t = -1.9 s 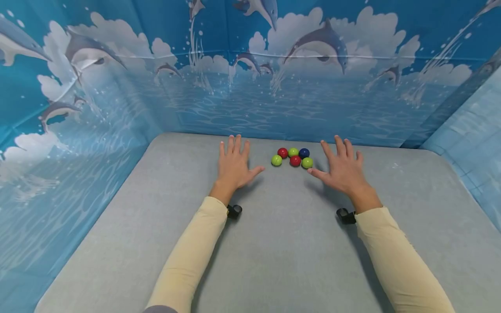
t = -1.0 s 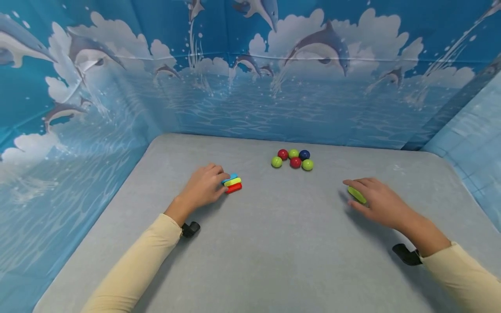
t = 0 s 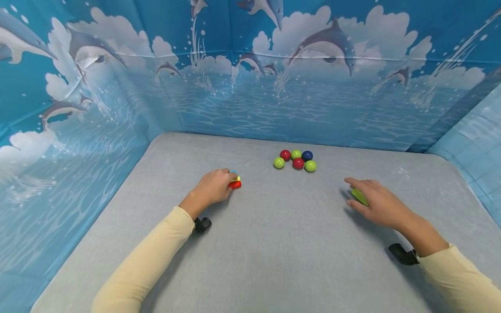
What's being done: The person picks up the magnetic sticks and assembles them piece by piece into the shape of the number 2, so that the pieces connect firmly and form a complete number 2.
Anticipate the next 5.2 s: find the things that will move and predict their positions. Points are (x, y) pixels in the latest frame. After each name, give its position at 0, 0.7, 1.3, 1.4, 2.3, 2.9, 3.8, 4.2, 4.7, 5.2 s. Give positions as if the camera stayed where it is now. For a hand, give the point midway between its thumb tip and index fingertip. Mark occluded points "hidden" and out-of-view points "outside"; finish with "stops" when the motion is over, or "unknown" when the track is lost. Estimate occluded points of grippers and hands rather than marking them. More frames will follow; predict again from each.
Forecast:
red magnetic stick: (235, 185) (235, 186) (248, 187) (257, 186) (294, 190) stops
green magnetic ball: (311, 166) (311, 166) (311, 166) (311, 166) (311, 166) (311, 166) (311, 169) (315, 169) (316, 173) (308, 182)
left hand: (241, 185) (240, 188) (257, 187) (265, 187) (301, 191) stops
right hand: (353, 192) (352, 190) (352, 190) (351, 189) (349, 188) (333, 169) (319, 168) (321, 169) (322, 172) (315, 180)

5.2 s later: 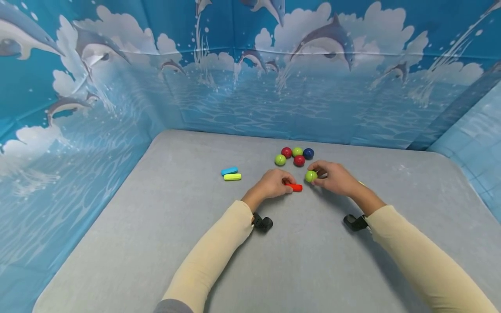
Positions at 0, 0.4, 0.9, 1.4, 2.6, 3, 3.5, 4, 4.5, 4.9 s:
red magnetic stick: (294, 188) (291, 181) (291, 176) stops
left hand: (302, 188) (299, 181) (298, 176) (298, 175) (279, 162) (279, 157) (289, 160) (288, 161) (288, 161) (283, 158)

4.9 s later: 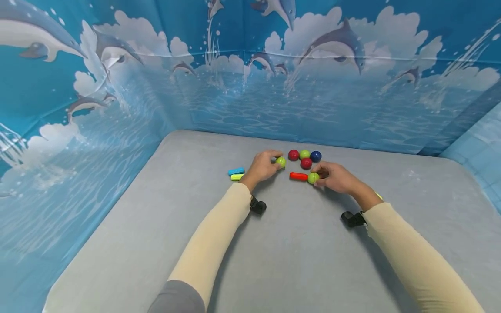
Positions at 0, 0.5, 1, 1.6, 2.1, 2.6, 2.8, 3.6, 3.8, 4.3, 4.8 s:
green magnetic ball: (280, 163) (263, 168) (267, 171) (277, 173) (281, 175) (281, 174) (281, 175) (284, 174) (287, 173) hidden hidden
left hand: (290, 160) (272, 167) (277, 169) (286, 172) (290, 174) (290, 174) (290, 174) (297, 172) (305, 174) (315, 175) (313, 177)
right hand: (319, 179) (321, 179) (321, 179) (319, 178) (318, 178) (317, 178) (317, 178) (326, 178) (341, 180) (379, 195) (379, 201)

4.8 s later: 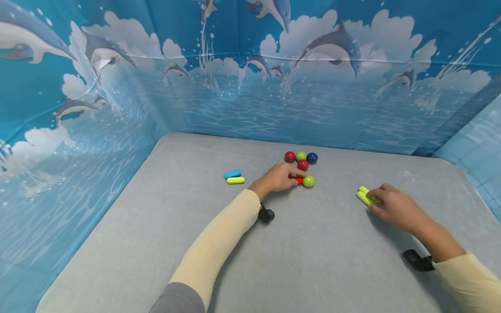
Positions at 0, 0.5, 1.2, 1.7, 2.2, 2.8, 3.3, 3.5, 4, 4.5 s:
yellow-green magnetic stick: (366, 199) (362, 201) (347, 205) (326, 198) (318, 195) (314, 193) stops
right hand: (375, 203) (369, 202) (352, 203) (333, 194) (325, 190) stops

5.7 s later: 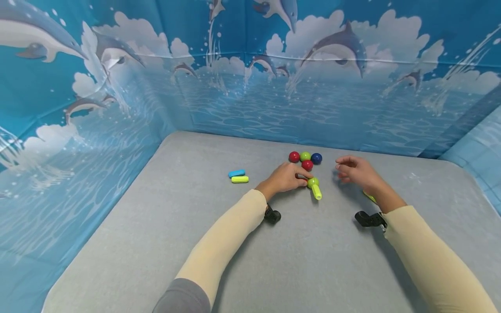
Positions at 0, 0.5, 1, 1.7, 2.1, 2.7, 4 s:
dark blue magnetic ball: (316, 158) (316, 158) (317, 158) (327, 159) (338, 167) (340, 203) (321, 205)
right hand: (343, 164) (329, 156) (325, 157) (333, 158) (344, 167) (347, 203) (329, 205)

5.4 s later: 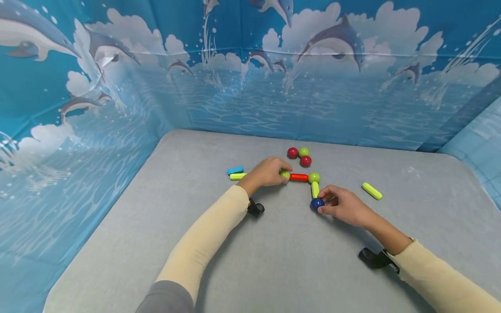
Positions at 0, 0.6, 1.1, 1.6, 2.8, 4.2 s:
yellow-green magnetic stick: (238, 177) (238, 177) (238, 177) (238, 177) (250, 183) (290, 194)
left hand: (298, 175) (300, 170) (267, 175) (241, 176) (258, 183) (299, 195)

